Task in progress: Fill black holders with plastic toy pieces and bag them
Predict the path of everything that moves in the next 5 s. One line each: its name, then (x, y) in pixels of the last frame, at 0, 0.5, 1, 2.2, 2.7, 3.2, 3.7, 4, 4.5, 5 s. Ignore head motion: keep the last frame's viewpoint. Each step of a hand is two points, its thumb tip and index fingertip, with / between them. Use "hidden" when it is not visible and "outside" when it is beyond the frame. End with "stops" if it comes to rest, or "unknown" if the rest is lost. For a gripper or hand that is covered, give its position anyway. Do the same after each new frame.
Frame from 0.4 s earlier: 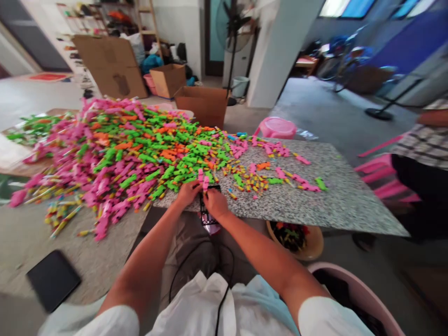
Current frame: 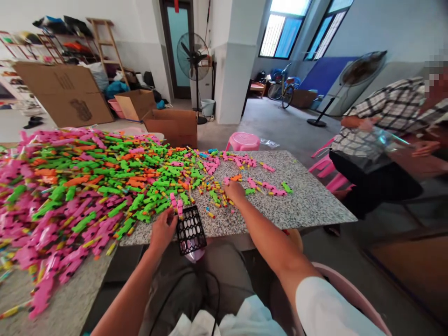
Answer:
pink plastic toy gun: (227, 181) (227, 181) (227, 181) (192, 230) (194, 237) (174, 246) (174, 254) (177, 259) (181, 254) (191, 251)
small yellow toy cap: hidden hidden hidden (197, 240) (192, 252) (226, 243) hidden hidden hidden hidden
small yellow toy cap: hidden hidden hidden hidden hidden hidden hidden hidden (233, 205) (195, 261)
left hand: (175, 217)/(173, 211) (176, 218)/(177, 213) (167, 217)/(168, 213) (190, 253)/(188, 227) (190, 265)/(192, 238) (181, 259)/(182, 239) (188, 261)/(186, 244) (193, 264)/(191, 249) (190, 268)/(191, 254) (193, 274)/(194, 253)

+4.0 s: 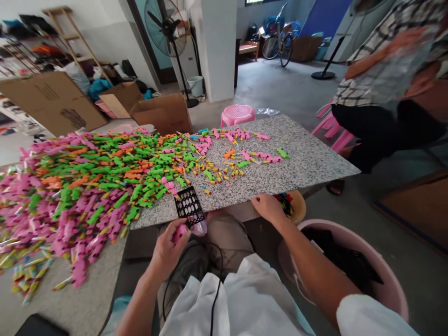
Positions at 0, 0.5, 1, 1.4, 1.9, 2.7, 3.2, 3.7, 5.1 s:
black plastic holder: (189, 205) (189, 205) (189, 205) (189, 205) (189, 205) (189, 205) (189, 205) (188, 215) (187, 207)
pink plastic toy gun: (180, 232) (181, 230) (187, 229) (188, 233) (187, 238) (185, 239) (196, 190) (188, 194) (172, 193)
small yellow toy cap: hidden (226, 179) (187, 229) (188, 232) (187, 236) (193, 241) (195, 202) (189, 203) hidden
left hand: (188, 232)/(186, 222) (183, 235)/(184, 225) (183, 239)/(184, 223) (186, 242)/(188, 226) (188, 246)/(192, 229) (191, 243)/(192, 225) (151, 219)/(152, 213) (179, 209)/(179, 203) (176, 203)/(177, 199)
right hand: (254, 197)/(256, 204) (225, 183)/(226, 182) (186, 234)/(182, 230) (186, 236)/(190, 241) (189, 237)/(198, 245) (190, 245)/(199, 251) (193, 206)/(196, 208) (186, 207)/(189, 207) unknown

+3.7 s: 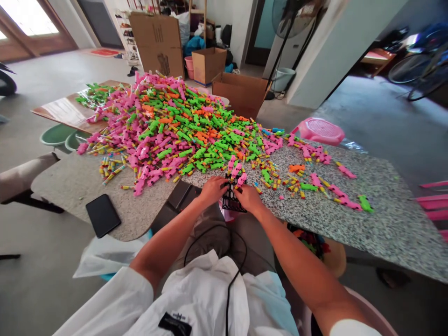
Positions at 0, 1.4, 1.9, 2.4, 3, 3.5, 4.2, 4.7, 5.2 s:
pink plastic toy gun: (242, 179) (234, 171) (234, 171) (234, 171) (234, 171) (234, 171) hidden hidden hidden
pink plastic toy gun: (316, 179) (316, 179) (304, 181) (248, 187) (242, 186) (236, 180) (240, 185) stops

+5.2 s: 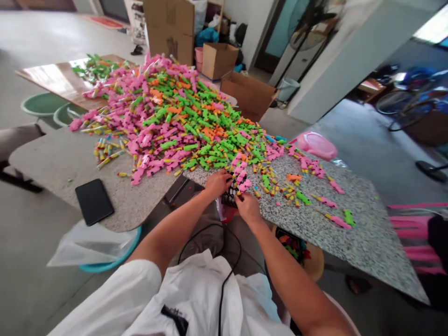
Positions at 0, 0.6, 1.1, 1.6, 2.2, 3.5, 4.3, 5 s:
pink plastic toy gun: (339, 222) (339, 222) (339, 222) (319, 202) (271, 190) (252, 197) (246, 200) (246, 200)
left hand: (233, 180)/(232, 180) (230, 176)/(228, 176) (229, 178)/(229, 175) (236, 189)/(234, 183) (239, 187)/(237, 186) (237, 187)/(234, 185) (234, 186)/(234, 185) (233, 187)/(235, 185)
right hand: (236, 196)/(236, 198) (253, 191)/(249, 193) (320, 210)/(317, 213) (303, 213)/(306, 211) (251, 199)/(251, 199) (243, 204)/(240, 205) (312, 181)/(308, 179) (298, 181)/(300, 181)

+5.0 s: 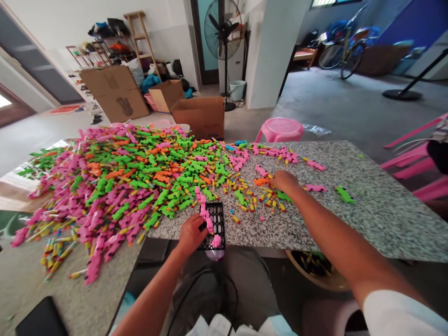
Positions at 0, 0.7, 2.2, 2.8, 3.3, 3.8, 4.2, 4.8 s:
black plastic holder: (213, 226) (213, 229) (211, 241) (210, 241) (205, 237) stops
green plastic toy gun: hidden hidden hidden hidden hidden (198, 165) (230, 199) (221, 199)
left hand: (208, 225)/(210, 221) (209, 228)/(208, 228) (201, 235)/(204, 234) (204, 236)/(204, 238) (202, 237)/(202, 237) stops

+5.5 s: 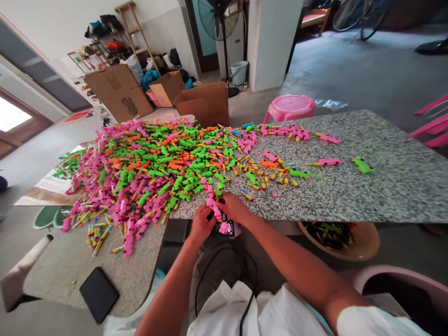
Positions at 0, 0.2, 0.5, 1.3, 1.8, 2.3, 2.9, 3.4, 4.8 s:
green plastic toy gun: hidden hidden hidden hidden hidden (234, 189) (217, 200) stops
right hand: (218, 202)/(218, 203) (216, 202)/(216, 203) (216, 203)/(216, 206) (204, 159)/(205, 158) (213, 168)/(213, 167) (224, 200)/(225, 204) (219, 213)/(221, 214) (215, 168)/(215, 166) (229, 217)/(229, 217)

